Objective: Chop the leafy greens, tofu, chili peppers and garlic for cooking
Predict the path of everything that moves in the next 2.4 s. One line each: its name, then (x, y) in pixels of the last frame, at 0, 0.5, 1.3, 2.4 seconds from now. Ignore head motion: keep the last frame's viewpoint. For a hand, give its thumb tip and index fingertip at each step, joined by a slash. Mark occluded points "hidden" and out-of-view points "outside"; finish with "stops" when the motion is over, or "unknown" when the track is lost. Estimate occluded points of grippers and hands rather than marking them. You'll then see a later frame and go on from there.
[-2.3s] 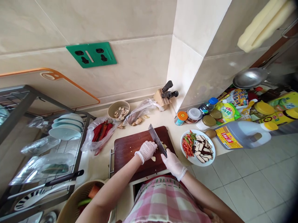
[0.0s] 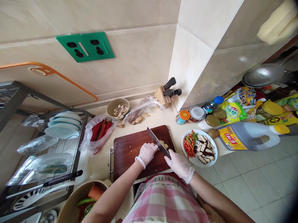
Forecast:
kitchen cleaver with black handle: (158, 142) (159, 141) (157, 151) (154, 161)
left hand: (156, 148)/(156, 148) (156, 149)/(154, 150) (144, 132)/(144, 131) (159, 141)/(159, 142)
right hand: (166, 157)/(167, 156) (166, 156)/(167, 155) (174, 167)/(170, 160) (174, 172)/(168, 166)

